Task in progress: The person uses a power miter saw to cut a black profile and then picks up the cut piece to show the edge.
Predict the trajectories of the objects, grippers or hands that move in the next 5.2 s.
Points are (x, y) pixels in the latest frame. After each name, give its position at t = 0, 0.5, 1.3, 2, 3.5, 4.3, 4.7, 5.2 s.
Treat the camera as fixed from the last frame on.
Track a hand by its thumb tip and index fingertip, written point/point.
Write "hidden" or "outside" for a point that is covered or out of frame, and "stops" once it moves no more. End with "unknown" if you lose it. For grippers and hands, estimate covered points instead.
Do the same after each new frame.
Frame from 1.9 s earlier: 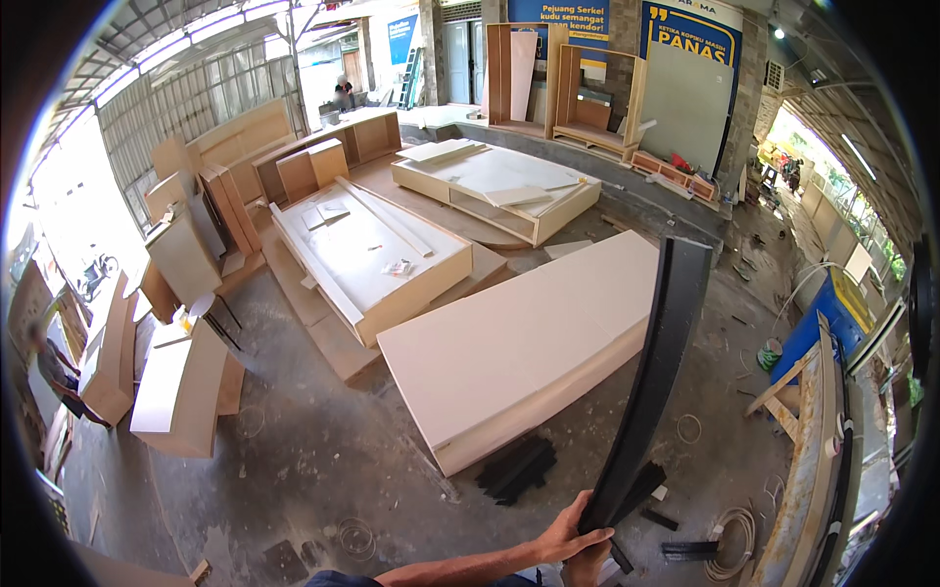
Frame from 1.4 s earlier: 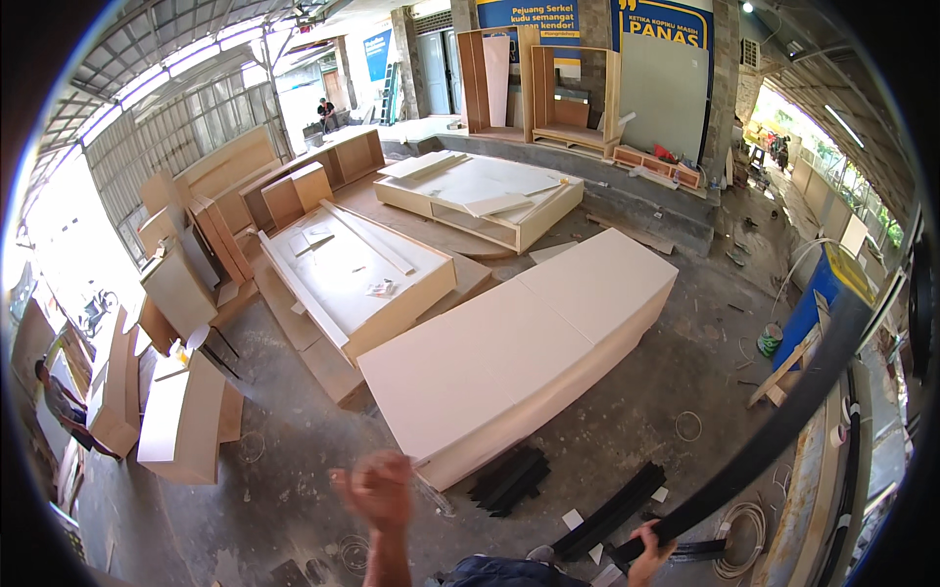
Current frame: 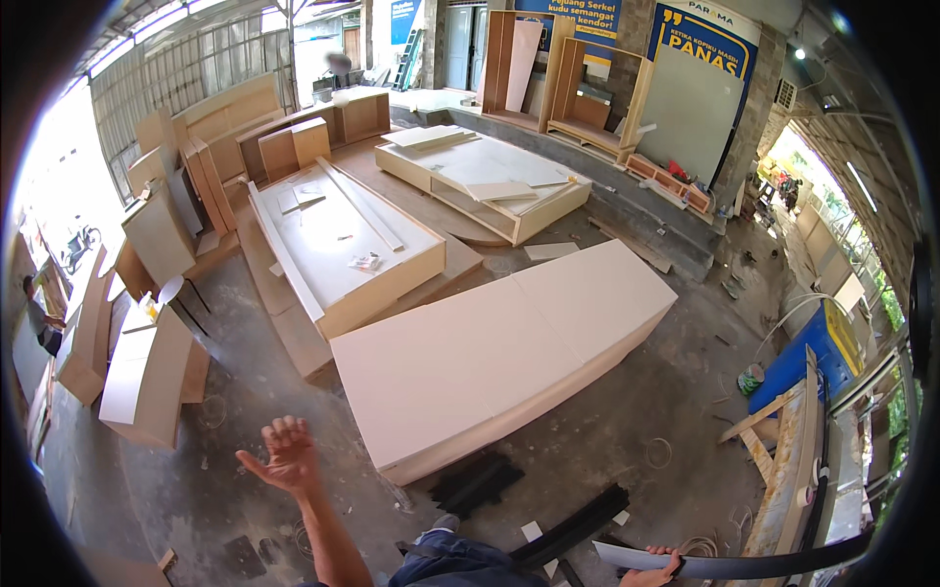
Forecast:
long black aluminium profile: (742, 568) (715, 575) (698, 573) outside outside outside outside outside
left hand: (236, 451)/(274, 451) (351, 518)/(352, 528) (399, 466)/(401, 471) (431, 473)/(430, 479) outside outside outside outside
right hand: (680, 556)/(674, 548) (652, 557)/(645, 553) (629, 556)/(620, 555) outside outside outside outside outside

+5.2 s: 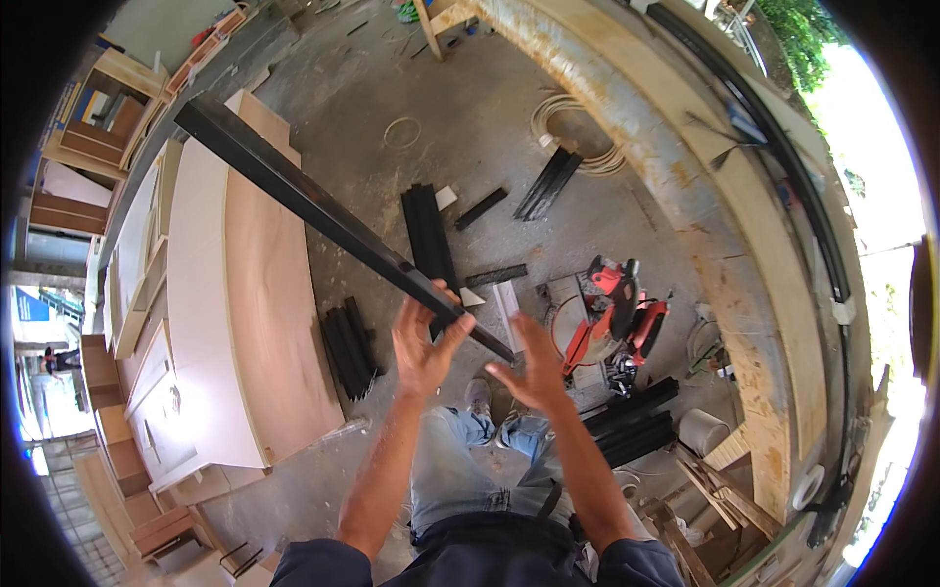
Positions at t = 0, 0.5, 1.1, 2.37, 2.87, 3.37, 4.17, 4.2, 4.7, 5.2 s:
long black aluminium profile: (385, 261) (379, 249) (403, 265) (410, 264) (414, 256) (414, 272) stops
long black aluminium profile: hidden hidden hidden hidden hidden hidden (616, 528) (616, 528) (616, 528) (619, 557)
left hand: (467, 320)/(439, 287) (398, 264)/(374, 255) (412, 271)/(397, 271) (411, 272)/(401, 266) (431, 257)/(420, 249) (514, 263)/(514, 256) (492, 262)/(494, 258) (491, 261)/(493, 257) (493, 248)/(498, 247) (476, 253)/(482, 252)
right hand: (503, 356)/(519, 322) (645, 330)/(664, 320) (635, 328)/(657, 315) (632, 331)/(657, 321) (661, 322)/(680, 307) (687, 310)/(701, 299) (675, 305)/(669, 304) (676, 308)/(670, 306) (642, 470)/(639, 467) (623, 559)/(610, 573)

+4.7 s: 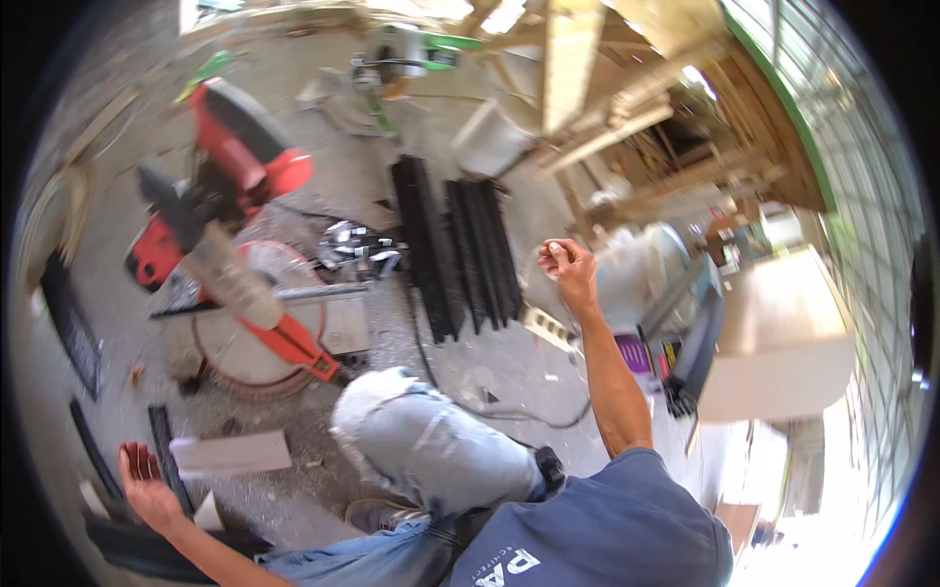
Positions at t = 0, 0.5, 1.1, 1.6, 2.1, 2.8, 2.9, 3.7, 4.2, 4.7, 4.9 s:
long black aluminium profile: (676, 301) (674, 294) (745, 304) (673, 359) hidden hidden hidden (135, 583) (146, 585) (134, 585) outside
left hand: (121, 457)/(123, 442) (133, 486)/(134, 471) (154, 515)/(151, 499) (144, 524)/(137, 511) unknown
right hand: (552, 241)/(542, 245) (665, 286)/(673, 304) (707, 282)/(714, 281) unknown

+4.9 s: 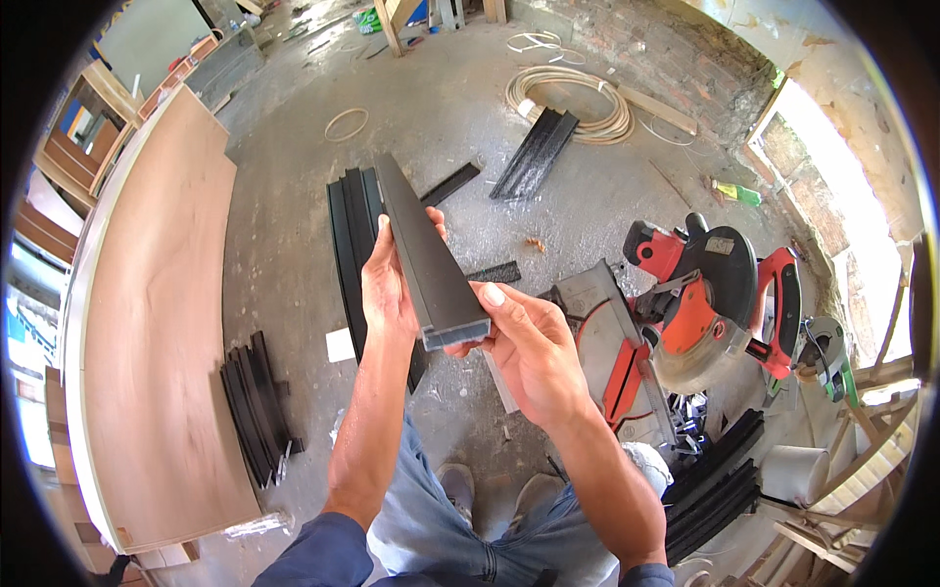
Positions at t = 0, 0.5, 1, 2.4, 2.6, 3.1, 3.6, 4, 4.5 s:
long black aluminium profile: (414, 235) (377, 239) stops
left hand: (380, 216)/(422, 211) (350, 228)/(379, 212) (338, 227)/(369, 210) (338, 227)/(369, 212) (341, 226)/(371, 212) stops
right hand: (492, 293)/(447, 302) (491, 343)/(450, 305) (497, 362)/(463, 336) (489, 370)/(461, 349) stops

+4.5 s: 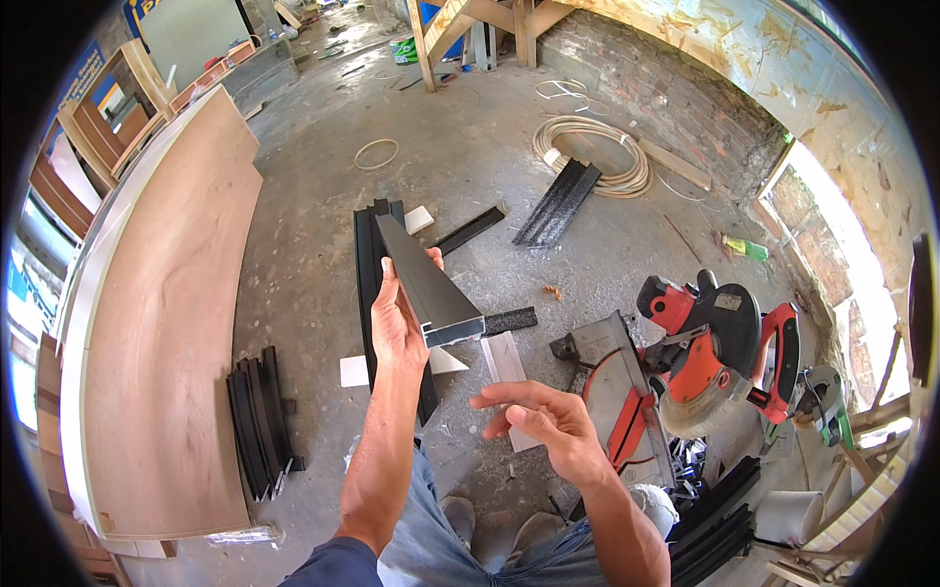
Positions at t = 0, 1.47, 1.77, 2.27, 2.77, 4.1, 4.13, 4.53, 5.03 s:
long black aluminium profile: (416, 273) (413, 272) (413, 272) (413, 273) (413, 273) (435, 269) (435, 270) (443, 271) (421, 268)
left hand: (385, 261)/(413, 250) (382, 258)/(411, 250) (382, 260)/(413, 249) (382, 262)/(413, 248) (384, 262)/(414, 249) (408, 268)/(429, 238) (409, 268)/(429, 238) (414, 270)/(438, 243) (401, 275)/(417, 234)

